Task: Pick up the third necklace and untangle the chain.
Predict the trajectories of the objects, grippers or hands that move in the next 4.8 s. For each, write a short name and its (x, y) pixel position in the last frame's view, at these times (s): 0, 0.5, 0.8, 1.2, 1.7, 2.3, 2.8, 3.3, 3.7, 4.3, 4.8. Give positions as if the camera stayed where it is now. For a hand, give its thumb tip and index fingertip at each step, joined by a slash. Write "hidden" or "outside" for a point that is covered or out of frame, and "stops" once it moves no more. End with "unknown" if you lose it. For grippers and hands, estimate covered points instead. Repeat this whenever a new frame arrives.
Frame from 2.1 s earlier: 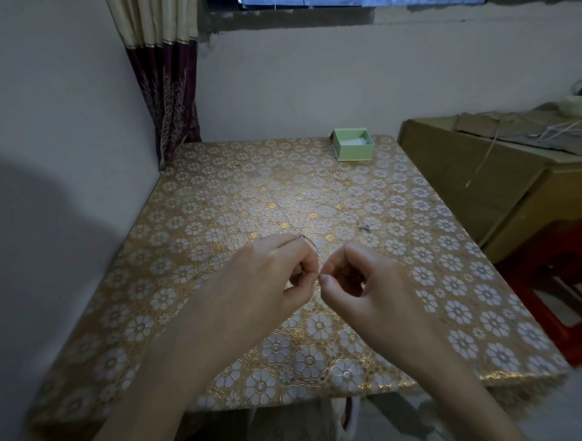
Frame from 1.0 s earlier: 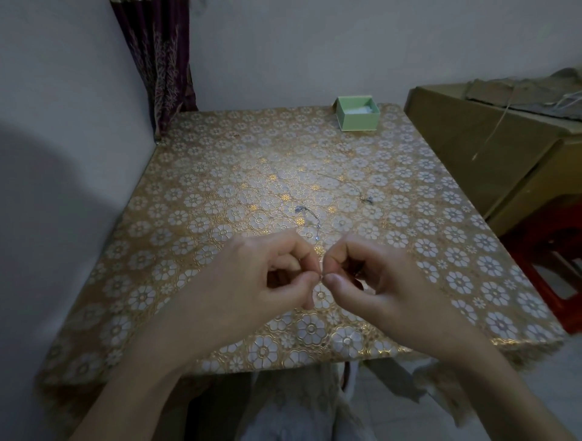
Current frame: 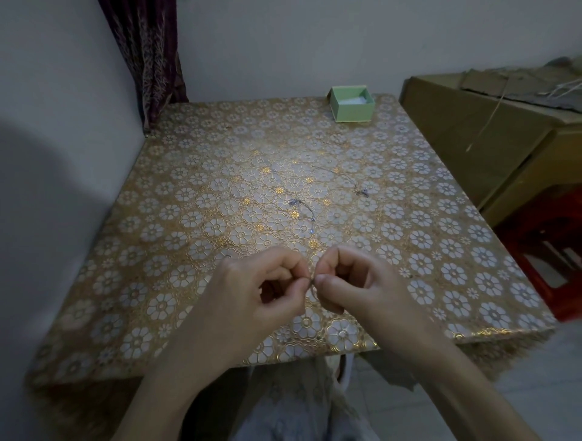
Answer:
thin silver chain necklace: (312, 282) (309, 287) (306, 286) (306, 286) (307, 287) (302, 285) (301, 282) (301, 279) (297, 289) (304, 285) (305, 289)
left hand: (311, 285)/(312, 288) (307, 289)/(309, 284) (303, 285)/(308, 281) (305, 289)/(306, 291) (303, 285)/(305, 288) (302, 289)/(305, 284) (297, 284)/(305, 281) (301, 281)/(306, 283) (299, 289)/(296, 294) (304, 284)/(302, 285) (303, 291)/(307, 290)
right hand: (312, 283)/(318, 290) (314, 284)/(318, 291) (312, 284)/(313, 290) (307, 288)/(310, 296) (307, 281)/(310, 289) (306, 285)/(310, 293) (299, 282)/(306, 291) (301, 280)/(304, 288) (298, 290)/(301, 296) (306, 285)/(309, 293) (306, 287)/(312, 298)

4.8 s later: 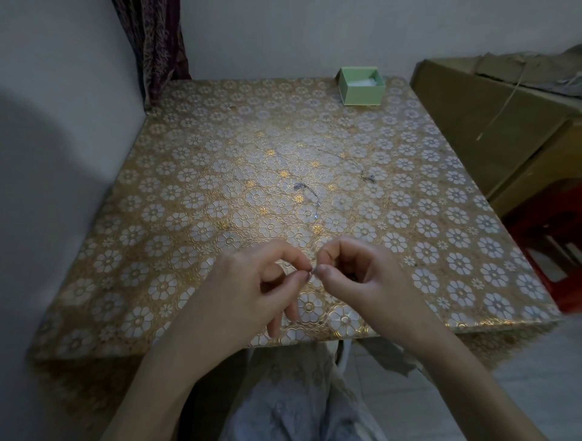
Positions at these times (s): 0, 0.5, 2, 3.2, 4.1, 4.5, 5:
thin silver chain necklace: (312, 272) (313, 272) (321, 280) (325, 276) (326, 275) (324, 278) (321, 279)
left hand: (310, 274)/(314, 274) (311, 270)/(311, 277) (328, 282)/(319, 281) (326, 280)/(322, 278) (321, 277)/(326, 281) (321, 279)/(321, 283) (319, 273)/(319, 282)
right hand: (313, 271)/(319, 281) (313, 276)/(319, 285) (324, 281)/(327, 293) (329, 280)/(330, 283) (326, 277)/(327, 285) stops

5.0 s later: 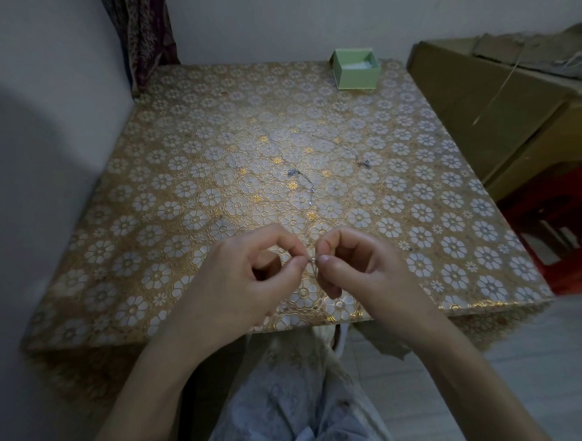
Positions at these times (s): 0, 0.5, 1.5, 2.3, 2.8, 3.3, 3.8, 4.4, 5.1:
left hand: (310, 256)/(310, 265) (303, 254)/(307, 263) (302, 250)/(307, 257) (311, 265)/(314, 269) (305, 264)/(308, 266) (307, 255)/(303, 270) (305, 260)/(308, 267) (302, 266)/(306, 265) (318, 270)/(316, 267)
right hand: (317, 263)/(319, 271) (319, 260)/(323, 267) (306, 259)/(309, 265) (314, 267)/(318, 272) (308, 267)/(315, 276) (305, 268)/(306, 271) (305, 263)/(306, 267) (310, 267)/(310, 271) (316, 267)/(320, 277)

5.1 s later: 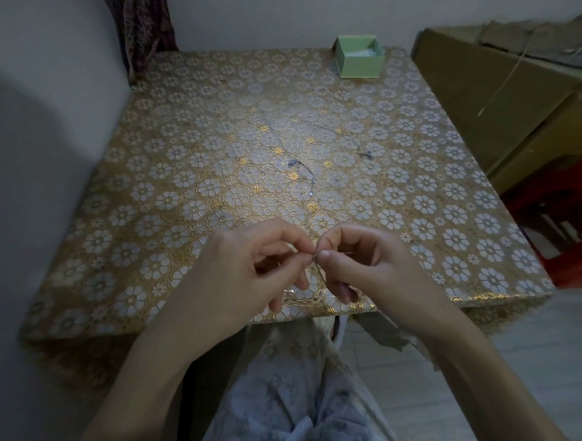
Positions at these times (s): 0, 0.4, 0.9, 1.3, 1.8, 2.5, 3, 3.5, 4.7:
thin silver chain necklace: (315, 259) (315, 257) (310, 256) (311, 258) (320, 253) (305, 257) (305, 257) (311, 254) (311, 247)
left hand: (320, 260)/(317, 257) (307, 259)/(310, 261) (307, 255)/(312, 257) (306, 258)/(312, 259) (316, 263)/(318, 267) (301, 255)/(305, 258) (302, 250)/(305, 256) (307, 264)/(308, 267) (308, 247)/(312, 247)
right hand: (317, 257)/(321, 267) (318, 255)/(322, 262) (314, 253)/(319, 259) (310, 259)/(318, 264) (323, 248)/(327, 254) (312, 258)/(309, 261) (305, 254)/(309, 266) (319, 245)/(321, 256) (311, 240)/(314, 252)

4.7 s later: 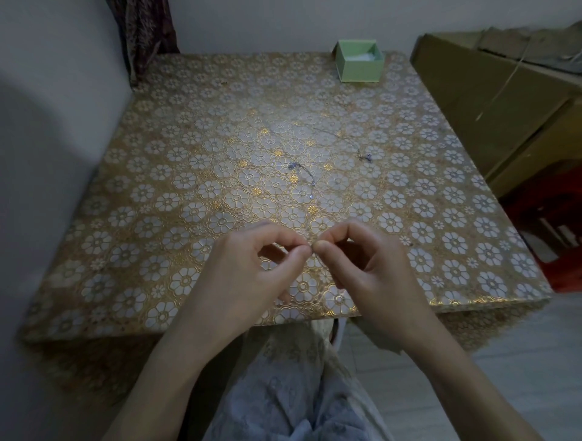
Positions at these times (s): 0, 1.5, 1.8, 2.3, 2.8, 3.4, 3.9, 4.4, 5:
thin silver chain necklace: (312, 250) (313, 272) (313, 274) (301, 272) (309, 270) (312, 264) (316, 261) (318, 257) (309, 259)
left hand: (308, 250)/(313, 250) (312, 278)/(311, 281) (313, 278)/(307, 281) (305, 269)/(299, 275) (308, 275)/(307, 276) (308, 258)/(313, 268) (317, 267)/(320, 262) (315, 256)/(324, 259) (312, 250)/(309, 262)
right hand: (312, 243)/(315, 255) (314, 270)/(318, 275) (315, 270)/(317, 270) (298, 269)/(307, 276) (310, 269)/(315, 275) (316, 266)/(318, 270) (317, 254)/(320, 265) (320, 255)/(325, 266) (309, 257)/(312, 267)

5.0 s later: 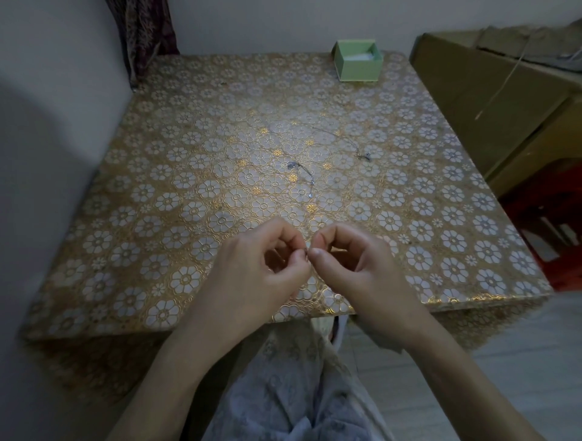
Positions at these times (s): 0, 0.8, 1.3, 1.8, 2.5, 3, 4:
thin silver chain necklace: (306, 256) (313, 272) (309, 263) (318, 243) (310, 251) (309, 249) (306, 244)
left hand: (310, 247)/(306, 259) (297, 262)/(300, 272) (297, 262)/(304, 268) (323, 247)/(326, 230) (314, 239)/(311, 259) (311, 244)/(298, 256) (294, 229)/(300, 230)
right hand: (307, 254)/(309, 264) (322, 249)/(325, 252) (316, 250)/(321, 260) (315, 236)/(318, 246) (316, 243)/(320, 252) (308, 241)/(312, 247) (311, 238)/(317, 248)

